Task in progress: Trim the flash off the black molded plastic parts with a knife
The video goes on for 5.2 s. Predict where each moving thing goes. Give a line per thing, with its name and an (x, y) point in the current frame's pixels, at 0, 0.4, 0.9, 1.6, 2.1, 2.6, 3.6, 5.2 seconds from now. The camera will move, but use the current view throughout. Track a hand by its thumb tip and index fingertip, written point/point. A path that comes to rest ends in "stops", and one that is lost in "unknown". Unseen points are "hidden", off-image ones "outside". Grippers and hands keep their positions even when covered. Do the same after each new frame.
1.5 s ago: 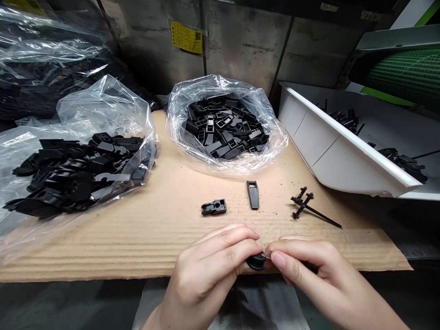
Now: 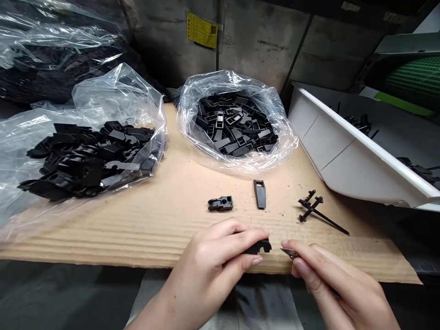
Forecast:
craft knife with white handle: (291, 254) (334, 237) (323, 233) (331, 267) (334, 250) (340, 265) (320, 288) (398, 246)
black molded part with rounded end: (256, 247) (260, 254) (261, 258) (259, 257) (261, 256) (261, 257) (261, 256) (264, 252)
left hand: (256, 256)/(272, 240) (261, 263)/(270, 262) (262, 268)/(280, 267) (260, 265)/(268, 262) (260, 268)/(271, 266) (260, 264)/(273, 264) (266, 265)/(274, 256) (259, 259)/(270, 252)
right hand: (299, 268)/(284, 249) (306, 250)/(291, 255) (289, 251)/(282, 258) (298, 265)/(283, 267) (296, 254)/(280, 256) (295, 263)/(290, 276) (296, 283)/(286, 297) (297, 266)/(284, 254)

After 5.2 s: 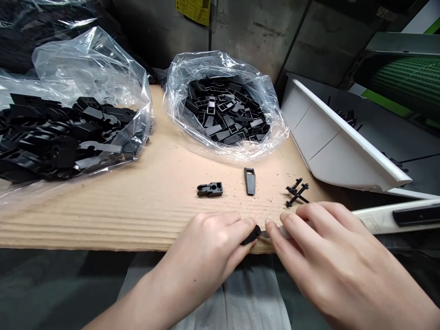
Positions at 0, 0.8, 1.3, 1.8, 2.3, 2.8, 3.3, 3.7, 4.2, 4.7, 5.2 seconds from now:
craft knife with white handle: (368, 221) hidden hidden (269, 233) (264, 226) (261, 228) (279, 233) (294, 238) (264, 224) (261, 227) (256, 239)
black molded part with rounded end: (251, 236) (186, 200) (71, 94) stops
black molded part with square socket: (210, 190) (210, 190) (210, 190) (246, 223) (243, 225) (243, 226) (242, 216) (237, 216) (237, 219) (238, 222) (240, 231)
left hand: (246, 241)/(256, 234) (181, 196)/(190, 185) (194, 194)/(196, 175) (242, 230)/(259, 220) (246, 232)/(256, 233) (241, 232)/(258, 223) (242, 222)/(254, 219) (241, 230)/(247, 213) (241, 225)/(252, 220) (242, 228)/(255, 226) (240, 233)/(258, 229)

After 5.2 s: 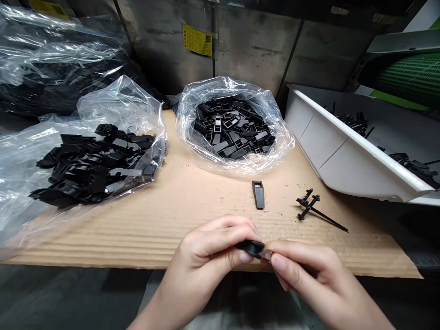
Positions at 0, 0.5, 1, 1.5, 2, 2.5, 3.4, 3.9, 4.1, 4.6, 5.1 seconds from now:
craft knife with white handle: (268, 257) (275, 252) (267, 249) (297, 253) (294, 252) (272, 268) (301, 267) (303, 226) (297, 211) (317, 258) (298, 244)
black molded part with square socket: (252, 248) (245, 238) (246, 243) (249, 246) (252, 249) (256, 267) (241, 254) (116, 159) stops
flat black lever with rectangular hole: (258, 194) (258, 194) (258, 194) (258, 194) (258, 194) (258, 194) (258, 194) (258, 194) (258, 194) (259, 219) (258, 240)
left hand: (252, 250)/(269, 247) (250, 243)/(261, 240) (251, 249)/(259, 251) (240, 250)/(263, 254) (237, 248)/(263, 248) (242, 257)/(264, 267) (245, 266)/(258, 257) unknown
right hand: (271, 262)/(266, 283) (281, 268)/(268, 241) (274, 260)/(264, 251) (284, 261)/(280, 242) (288, 267)/(277, 244) (278, 275)/(273, 293) (287, 261)/(276, 255) (258, 201)/(260, 179) (274, 207)/(275, 184) (297, 253)/(287, 236) (279, 242)/(268, 227)

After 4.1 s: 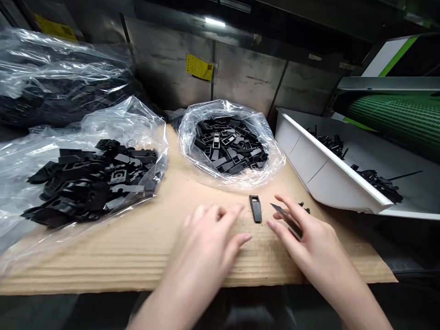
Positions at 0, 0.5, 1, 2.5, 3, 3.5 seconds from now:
craft knife with white handle: (293, 225) (313, 269) (296, 257) (269, 240) (288, 249) (272, 258)
flat black lever with rectangular hole: (256, 209) (260, 233) (260, 253) (252, 251) (242, 243) (245, 247)
left hand: (244, 235)/(243, 210) (249, 235)/(269, 222) (254, 260)/(269, 251) (244, 260)/(256, 253) (232, 239)/(246, 226) (234, 243)/(240, 253)
right hand: (273, 222)/(272, 199) (295, 266)/(285, 250) (279, 255)/(268, 241) (274, 242)/(278, 265) (304, 266)/(281, 235) (291, 274)/(270, 252)

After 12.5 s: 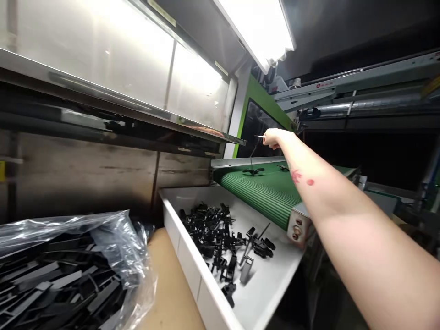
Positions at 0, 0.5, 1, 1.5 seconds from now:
craft knife with white handle: (265, 137) (248, 151) (110, 327) hidden
black sprue with molded parts attached: (252, 169) (245, 160) hidden hidden
right hand: (259, 145)/(261, 143) (243, 155)/(247, 152) outside unknown

